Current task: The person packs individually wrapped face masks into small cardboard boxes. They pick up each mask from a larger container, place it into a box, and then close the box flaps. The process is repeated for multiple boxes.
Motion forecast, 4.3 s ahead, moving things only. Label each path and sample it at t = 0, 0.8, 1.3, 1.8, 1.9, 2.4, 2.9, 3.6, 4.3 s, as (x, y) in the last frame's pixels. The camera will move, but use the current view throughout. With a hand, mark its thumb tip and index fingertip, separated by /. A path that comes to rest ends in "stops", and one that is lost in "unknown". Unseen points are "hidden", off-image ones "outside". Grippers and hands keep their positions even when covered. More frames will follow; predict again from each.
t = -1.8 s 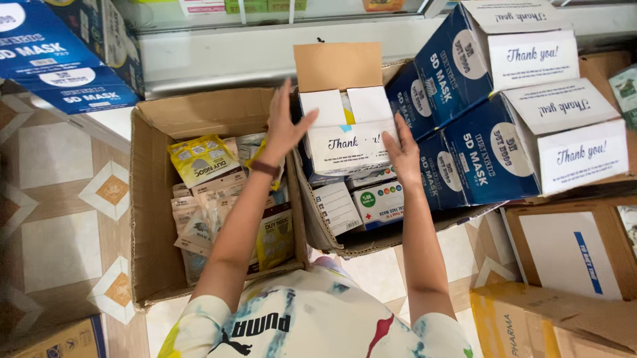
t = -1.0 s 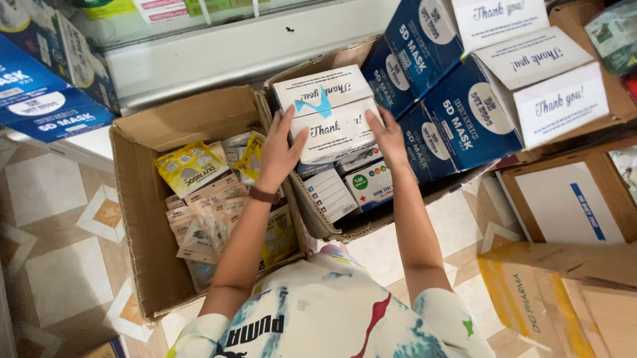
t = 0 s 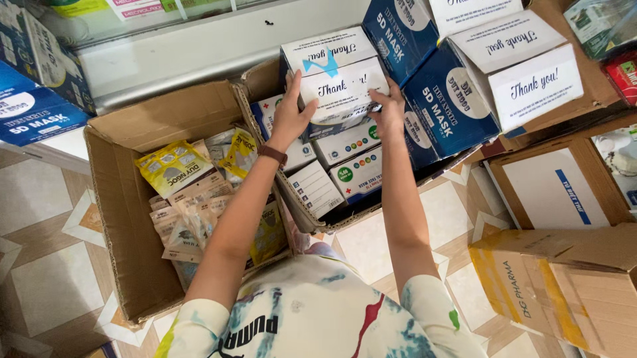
blue and white mask box with blue tape: (336, 82) (323, 73) stops
blue and white 5D mask box: hidden hidden hidden outside outside outside (86, 106) (233, 138) (220, 140)
left hand: (316, 103)/(296, 71) (286, 121)/(263, 96) (125, 173)/(108, 161) outside outside outside (51, 167)/(62, 154) (169, 171)/(168, 151) (171, 154)/(163, 133)
right hand: (373, 91)/(382, 77) (325, 124)/(359, 85) (168, 164)/(143, 150) outside outside outside (137, 197)/(136, 175) (247, 224)/(264, 198) (207, 199)/(211, 173)

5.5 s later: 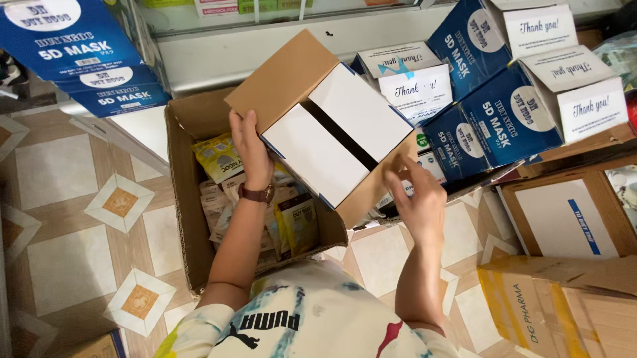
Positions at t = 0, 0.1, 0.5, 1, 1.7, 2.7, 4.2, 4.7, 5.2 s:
blue and white 5D mask box: (333, 134) (335, 132) (328, 137) (334, 136) (342, 131) (434, 159) (399, 160) (400, 153) (391, 153)
left hand: (250, 112)/(247, 97) (249, 112)/(243, 94) (252, 106)/(224, 86) (342, 144)/(336, 125) (288, 183)/(281, 149) (362, 168)/(370, 122) (355, 147)/(346, 116) (384, 171)/(386, 137) (372, 167)/(368, 131)
right hand: (389, 171)/(403, 154) (390, 163)/(409, 144) (359, 160)/(382, 113) (372, 136)/(386, 114) (437, 108)/(423, 115) (541, 162)/(519, 160) (456, 168)/(466, 162) (420, 167)/(432, 155) (404, 168)/(428, 151)

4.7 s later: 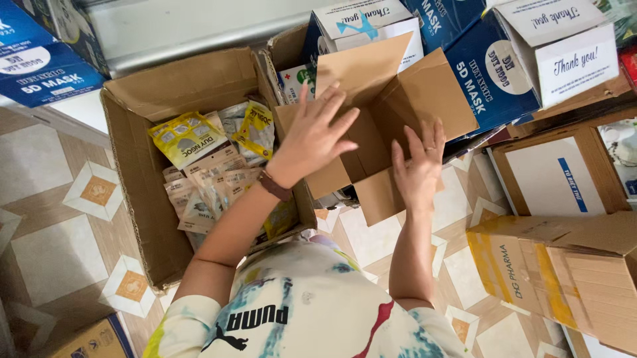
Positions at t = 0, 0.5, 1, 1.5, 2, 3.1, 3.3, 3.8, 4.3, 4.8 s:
blue and white 5D mask box: (373, 129) (363, 128) (358, 121) (353, 128) (362, 128) (369, 126) (371, 129) (361, 131) (385, 139) (385, 139)
yellow Duy Ngoc mask packet: (282, 219) (282, 219) (282, 219) (282, 219) (282, 219) (253, 172) (227, 143) (161, 162) (228, 126) (315, 141)
left hand: (357, 151)/(355, 113) (344, 147)/(338, 106) (289, 116)/(285, 87) (261, 173)/(261, 169) (277, 194)/(268, 185) (244, 167)/(242, 162) (210, 141)/(214, 135) (218, 138)/(252, 133) (262, 114)/(298, 122) (301, 126)/(330, 118)
right hand: (397, 144)/(409, 129) (382, 145)/(409, 124) (331, 161)/(347, 139) (334, 158)/(343, 141) (343, 157)/(354, 142) (342, 160)/(353, 145) (343, 159)/(354, 145) (330, 162)/(343, 132) (311, 196)/(310, 159) (375, 162)/(390, 125)

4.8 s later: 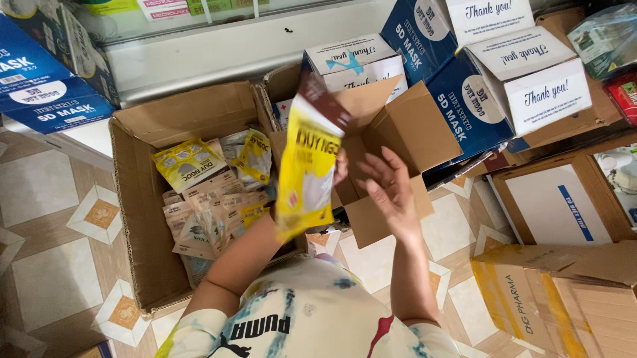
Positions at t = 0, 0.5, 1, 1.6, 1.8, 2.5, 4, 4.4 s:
blue and white 5D mask box: (383, 154) (383, 154) (383, 154) (365, 161) (364, 159) (363, 161) (359, 158) (363, 156)
yellow Duy Ngoc mask packet: (311, 159) (311, 191) (380, 138) (361, 161) (351, 165) (345, 166) (346, 174) (346, 174)
yellow Duy Ngoc mask packet: (189, 164) (189, 164) (189, 164) (189, 164) (189, 164) (189, 164) (206, 172) (204, 150)
left hand: (302, 151)/(328, 144) (284, 150)/(297, 133) (311, 162)/(309, 143) (333, 222)/(334, 208) (333, 221)/(334, 205) (335, 219)/(338, 204) (203, 177)/(186, 183) (199, 174)/(196, 169)
right hand: (370, 184)/(383, 150) (347, 196)/(354, 164) (404, 157)/(416, 128) (382, 165)/(373, 147) (371, 170)/(359, 153) (351, 192)/(340, 177) (327, 201)/(328, 184) (328, 195)/(330, 178)

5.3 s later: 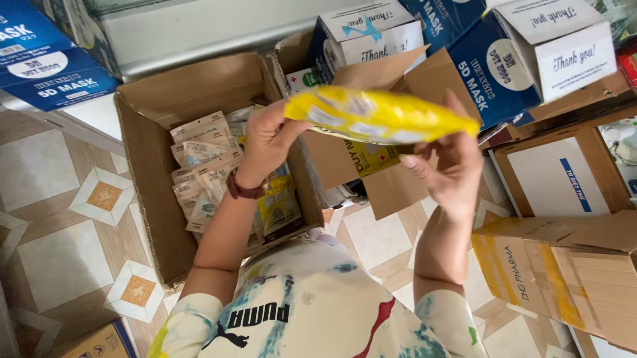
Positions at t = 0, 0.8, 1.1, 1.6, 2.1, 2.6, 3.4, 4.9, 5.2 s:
blue and white 5D mask box: (386, 134) (386, 134) (386, 134) (382, 130) (381, 131) (388, 129) (378, 125) (389, 132) (398, 120)
yellow Duy Ngoc mask packet: (378, 114) (393, 122) (413, 107) (381, 125) (361, 137) (365, 136) (357, 131) stops
yellow Duy Ngoc mask packet: (278, 207) (278, 207) (278, 207) (278, 207) (278, 207) (278, 207) (278, 207) (234, 125) (271, 145)
left hand: (308, 120)/(311, 106) (330, 135)/(333, 113) (348, 168)/(346, 142) (350, 190)/(351, 172) (347, 188)/(350, 169) (350, 190)/(354, 170) (263, 177)/(258, 176) (205, 156)/(204, 145) (219, 154)/(217, 148)
right hand: (404, 161)/(445, 103) (413, 157)/(402, 147) (430, 136)/(431, 118) (390, 144)/(379, 129) (375, 158)/(356, 151) (377, 162)/(372, 160) (343, 166)/(345, 147) (361, 160)/(362, 144) (369, 171)/(367, 158)

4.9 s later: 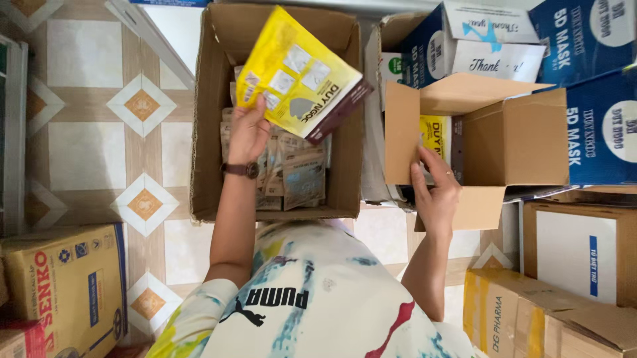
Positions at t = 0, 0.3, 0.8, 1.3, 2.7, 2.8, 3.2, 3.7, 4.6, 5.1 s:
blue and white 5D mask box: (466, 149) (487, 141) (487, 141) (487, 141) (450, 147) (450, 145) (451, 143) (450, 146) (446, 125) (446, 125)
yellow Duy Ngoc mask packet: (301, 78) (344, 116) (454, 178) (490, 176) (451, 137) (439, 136) (425, 137) (420, 140) (422, 127) (422, 127)
left hand: (260, 98)/(262, 85) (286, 103)/(288, 97) (400, 198)/(411, 198) (433, 162)/(445, 112) (385, 205)/(399, 190) (386, 204)/(400, 190) (387, 203)/(401, 191) (389, 205)/(403, 192) outside/(362, 347) outside/(361, 353)
right hand: (416, 164)/(424, 148) (422, 179)/(425, 164) (499, 268)/(489, 193) (496, 214)/(513, 187) (478, 141)/(496, 126) (461, 136)/(479, 122) (442, 138)/(457, 123) (403, 164)/(402, 151) (361, 199)/(351, 191) (297, 152)/(293, 133)

